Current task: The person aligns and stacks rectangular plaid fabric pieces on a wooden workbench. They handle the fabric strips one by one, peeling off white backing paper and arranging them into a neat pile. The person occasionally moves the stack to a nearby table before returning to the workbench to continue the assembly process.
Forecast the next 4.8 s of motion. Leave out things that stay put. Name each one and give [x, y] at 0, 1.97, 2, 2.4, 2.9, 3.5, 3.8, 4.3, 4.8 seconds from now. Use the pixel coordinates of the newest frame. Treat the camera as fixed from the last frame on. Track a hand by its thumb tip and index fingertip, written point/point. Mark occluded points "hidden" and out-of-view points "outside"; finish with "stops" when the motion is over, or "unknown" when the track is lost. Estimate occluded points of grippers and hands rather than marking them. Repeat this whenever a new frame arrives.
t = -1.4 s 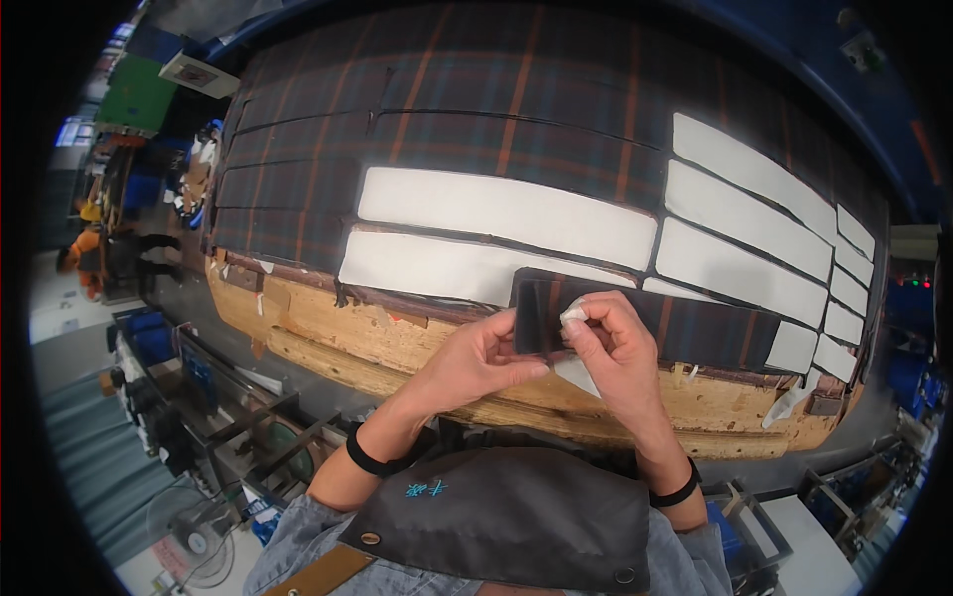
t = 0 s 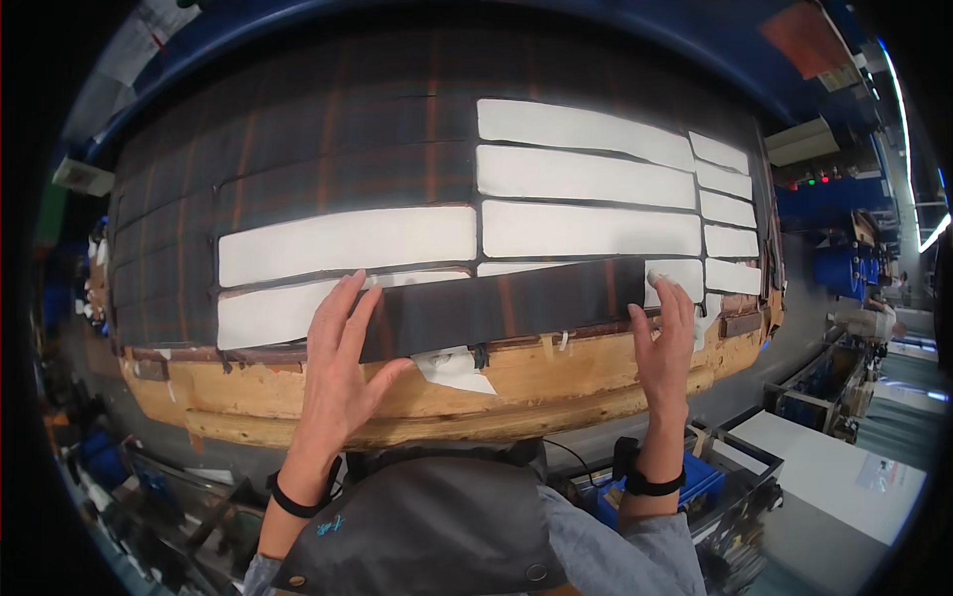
dark plaid fabric strip: [509, 305] [588, 254] [602, 256] [641, 351] [636, 363] [590, 260] [366, 305] [158, 429] [133, 507]
left hand: [398, 363]/[374, 288] [396, 338]/[367, 228] [393, 334]/[363, 216] [410, 387]/[408, 261] [424, 379]/[432, 368] [391, 359]/[406, 341] [259, 431]/[271, 417] [163, 503]/[169, 492] [173, 512]/[177, 502]
right hand: [628, 311]/[653, 277] [757, 320]/[770, 278] [784, 339]/[802, 294] [825, 492]/[867, 494] [829, 403]/[830, 370] [832, 209]/[811, 165] [661, 31]/outside [99, 295]/[109, 267] [75, 371]/[77, 354]

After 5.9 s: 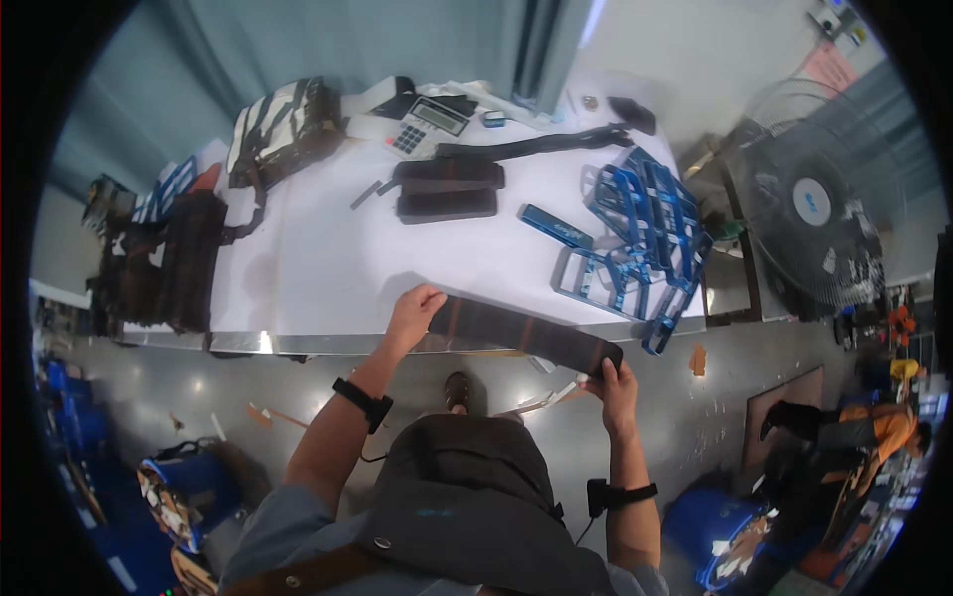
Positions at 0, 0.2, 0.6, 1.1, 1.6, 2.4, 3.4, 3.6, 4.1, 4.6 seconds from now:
dark plaid fabric strip: [526, 334] [509, 315] [498, 315] [498, 315] hidden hidden hidden hidden hidden hidden
left hand: [442, 299]/[439, 295] [407, 293]/[398, 282] [352, 413]/[350, 409] [352, 475]/[347, 464] [321, 595]/[314, 586] outside outside outside outside outside
right hand: [606, 360]/[596, 355] [594, 343]/[594, 340] [593, 352]/[612, 344] [503, 355]/[501, 333] [302, 508]/[295, 505] outside outside outside outside outside

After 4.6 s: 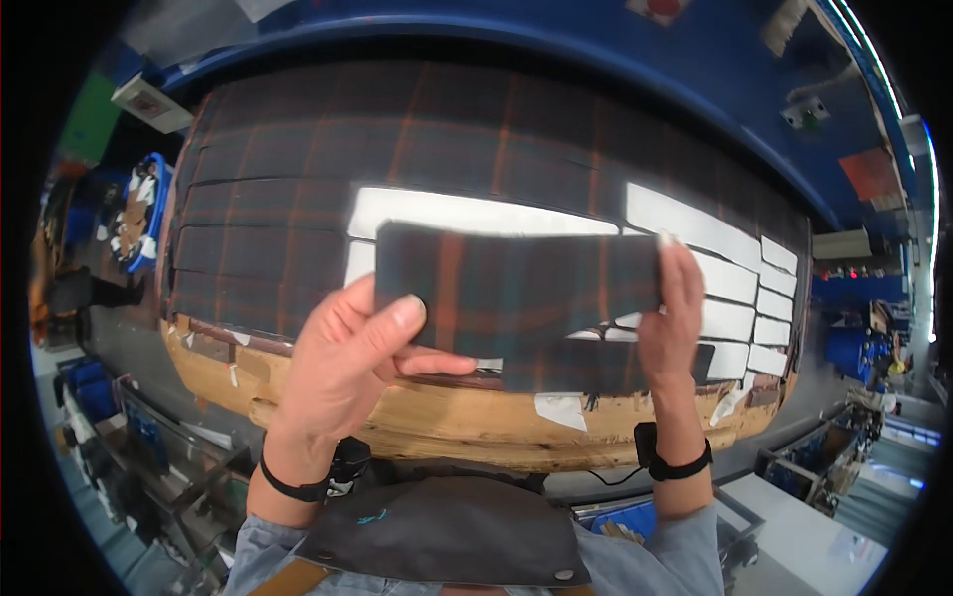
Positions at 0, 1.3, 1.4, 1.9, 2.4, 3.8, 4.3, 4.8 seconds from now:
dark plaid fabric strip: [529, 291] [604, 369] [604, 369] [604, 369] [604, 369] hidden hidden hidden
dark plaid fabric strip: [499, 174] [499, 174] [495, 169] [490, 173] [498, 153] [608, 358] [611, 355] [601, 358]
left hand: [414, 301]/[450, 273] [465, 206]/[473, 200] [472, 204]/[478, 193] [475, 202]/[483, 184] [478, 212]/[497, 214] [507, 381]/[479, 349] [524, 395]/[492, 326] [298, 367]/[294, 341]
right hand: [666, 302]/[666, 249] [572, 210]/[569, 177] [545, 200]/[545, 166] [528, 188]/[536, 162] [538, 173]/[535, 156] [709, 382]/[721, 346] [694, 365]/[705, 354] [682, 378]/[695, 354]

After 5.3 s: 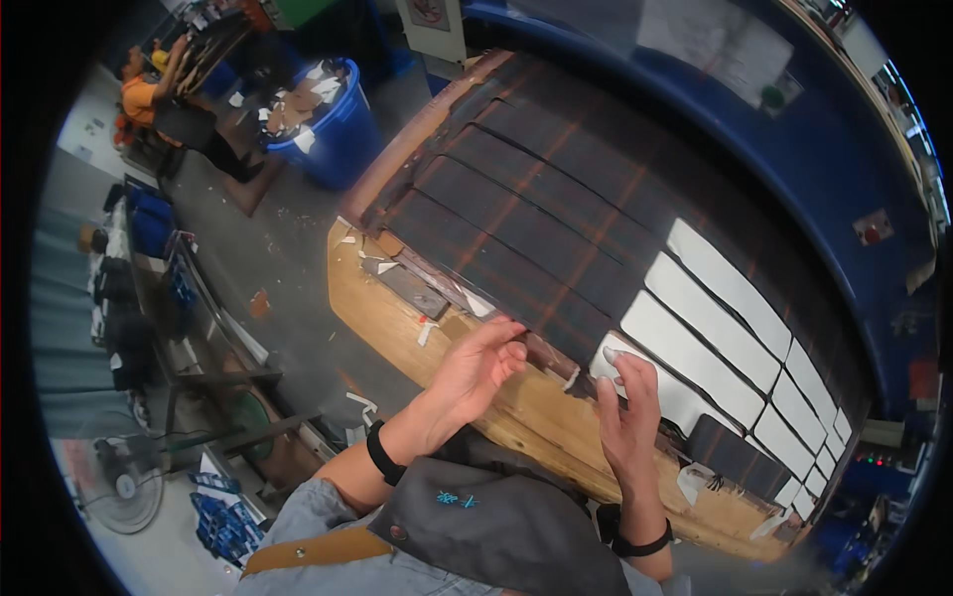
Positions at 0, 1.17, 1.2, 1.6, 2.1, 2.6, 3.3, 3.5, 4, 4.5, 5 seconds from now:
dark plaid fabric strip: [484, 283] [475, 257] [476, 256] [473, 254] [474, 249] [475, 257] [521, 208] [532, 217] [543, 230] stops
left hand: [504, 324]/[511, 320] [522, 300]/[527, 325] [525, 299]/[529, 324] [539, 309]/[545, 319] [532, 307]/[542, 321] [516, 319]/[511, 351] [456, 189]/[474, 204] [460, 192]/[464, 211] [461, 210]/[451, 243] [602, 292]/[589, 277] [614, 294]/[595, 249]
right hand: [600, 385]/[614, 357] [561, 331]/[574, 295] [562, 330]/[575, 294] [564, 325]/[581, 292] [557, 320]/[567, 282] [588, 330]/[582, 285] [644, 329]/[638, 283] [634, 318]/[642, 286] [636, 312]/[641, 307] [640, 302]/[644, 293] [630, 300]/[641, 288]

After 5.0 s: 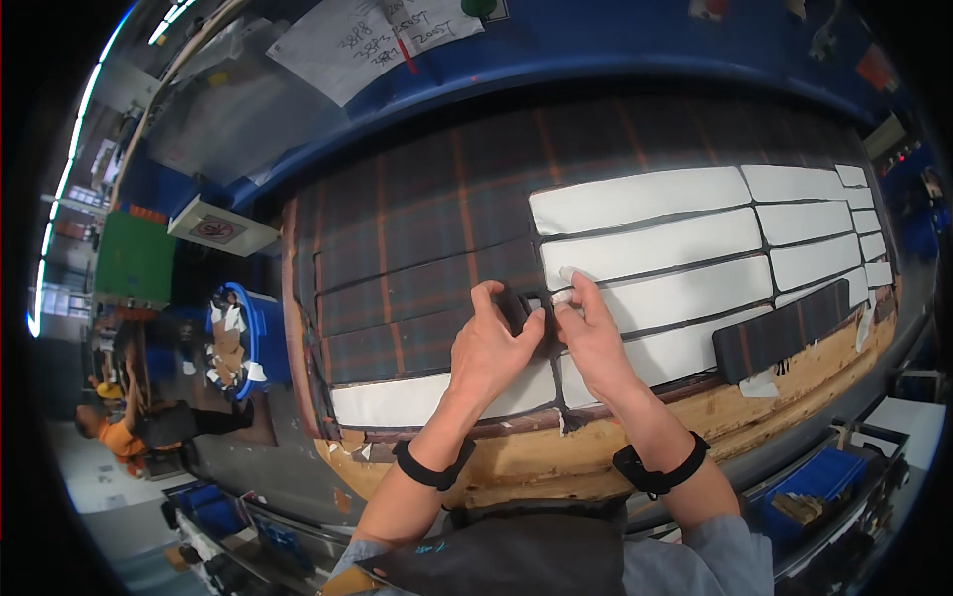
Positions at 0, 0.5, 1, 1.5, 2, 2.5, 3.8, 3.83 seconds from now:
dark plaid fabric strip: [429, 343] [422, 342] [413, 351] [456, 394] [777, 355] [788, 327] stops
left hand: [541, 316]/[495, 292] [512, 321]/[495, 301] [489, 393]/[502, 379] [381, 378]/[396, 375] [667, 381]/[663, 360] [706, 369]/[667, 333] [469, 305]/[476, 294] [470, 305]/[476, 293]
right hand: [560, 305]/[566, 277] [561, 320]/[571, 287] [505, 342]/[519, 305] [560, 419]/[553, 379] [834, 325]/[832, 311] [840, 298]/[844, 288] [536, 296]/[527, 262] [524, 295]/[515, 260]

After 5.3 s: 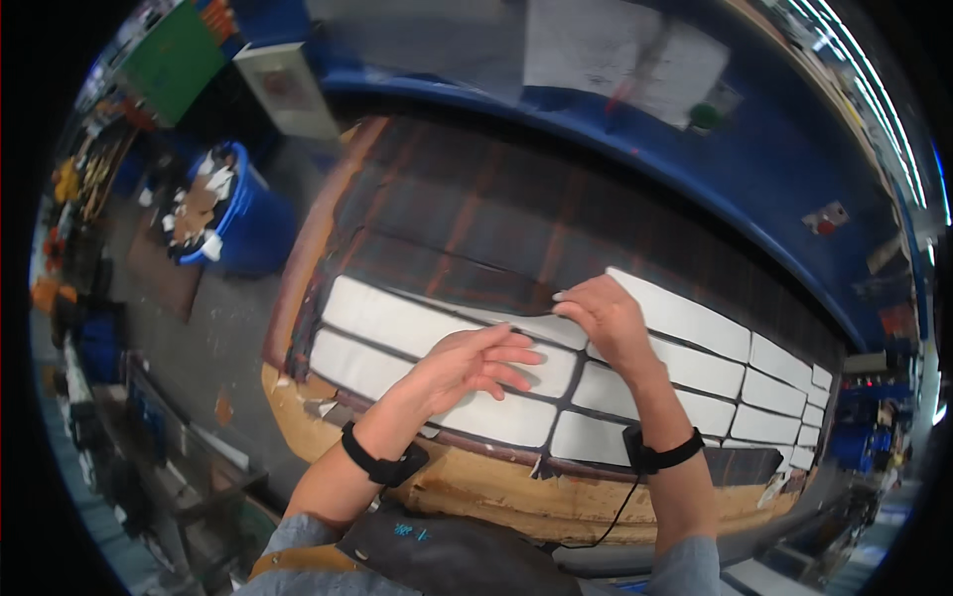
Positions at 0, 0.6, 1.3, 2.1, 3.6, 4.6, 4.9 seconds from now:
dark plaid fabric strip: [450, 279] [480, 283] [483, 241] [481, 237] [455, 233] [546, 349] [618, 451]
left hand: [497, 324]/[521, 342] [436, 254]/[459, 239] [442, 239]/[445, 252] [508, 281]/[508, 280] [519, 274]/[530, 273] [419, 268]/[451, 260] [461, 338]/[479, 324]
right hand: [559, 311]/[562, 305] [584, 351]/[590, 336] [604, 280]/[607, 273] [579, 259]/[582, 259] [570, 276]/[607, 250] [659, 434]/[650, 404] [712, 500]/[705, 483]

